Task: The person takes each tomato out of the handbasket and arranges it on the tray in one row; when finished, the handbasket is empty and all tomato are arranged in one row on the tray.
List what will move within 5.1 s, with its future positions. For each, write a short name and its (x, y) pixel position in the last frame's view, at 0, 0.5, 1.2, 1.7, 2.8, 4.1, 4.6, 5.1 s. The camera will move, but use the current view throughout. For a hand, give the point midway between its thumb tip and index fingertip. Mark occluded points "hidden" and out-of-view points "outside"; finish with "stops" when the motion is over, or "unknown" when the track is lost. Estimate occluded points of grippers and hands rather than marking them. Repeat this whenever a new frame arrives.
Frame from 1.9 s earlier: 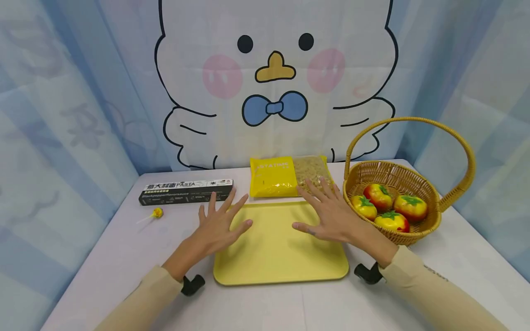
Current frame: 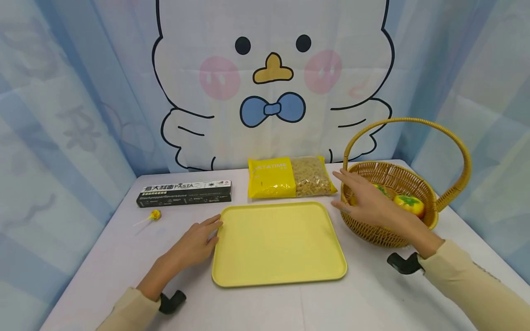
right hand: (333, 187) (344, 185) (354, 184) (360, 183) (369, 186) (370, 189) stops

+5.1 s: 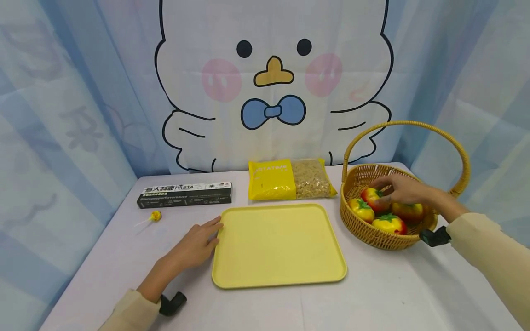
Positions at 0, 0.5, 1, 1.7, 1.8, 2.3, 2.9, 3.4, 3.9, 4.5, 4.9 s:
yellow-red tomato with green top: (376, 200) (376, 201) (376, 200) (375, 192) (375, 191) (374, 189) (364, 188) (358, 189) (350, 188) (335, 188) (325, 191)
right hand: (371, 195) (368, 198) (368, 197) (368, 190) (368, 189) (367, 185) (359, 185) (352, 185) (347, 184) (332, 186) (321, 189)

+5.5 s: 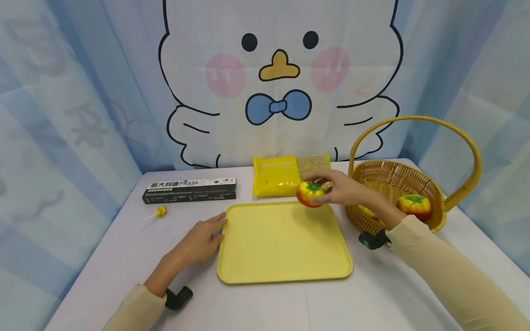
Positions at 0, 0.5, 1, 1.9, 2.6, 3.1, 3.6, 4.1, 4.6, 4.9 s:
yellow-red tomato with green top: (311, 193) (298, 199) (285, 202) (267, 207) (252, 210) (243, 209) (241, 208) (237, 208) stops
right hand: (308, 191) (296, 197) (283, 200) (264, 206) (249, 207) (241, 207) (239, 205) (235, 206) stops

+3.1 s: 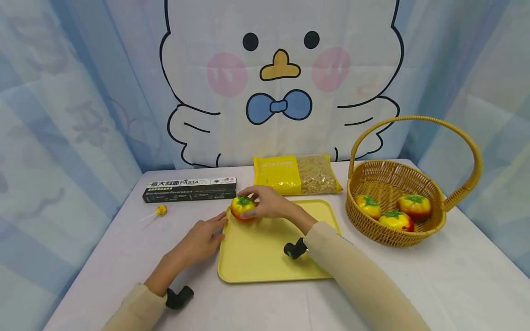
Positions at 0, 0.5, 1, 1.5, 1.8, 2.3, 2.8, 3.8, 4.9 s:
right hand: (241, 206) (239, 204) (235, 205) (234, 205) (234, 203) (241, 201) (261, 195) (306, 184) (347, 184)

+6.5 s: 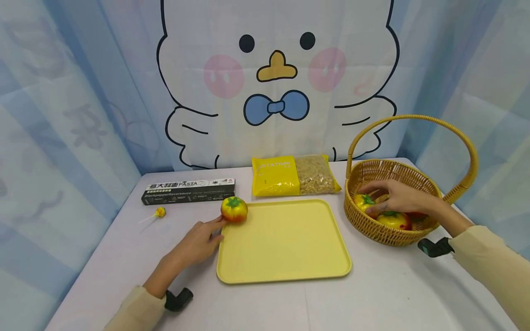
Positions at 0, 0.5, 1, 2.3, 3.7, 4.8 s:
yellow-red tomato with green top: (365, 205) (365, 204) (367, 200) (356, 186) (319, 190) (292, 199)
right hand: (361, 201) (361, 203) (361, 197) (352, 182) (316, 187) (290, 194)

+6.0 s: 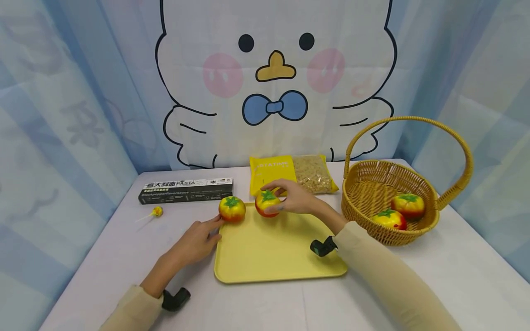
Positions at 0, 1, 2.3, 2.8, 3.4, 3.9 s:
right hand: (265, 200) (255, 203) (255, 201) (261, 200) (282, 196) (298, 193)

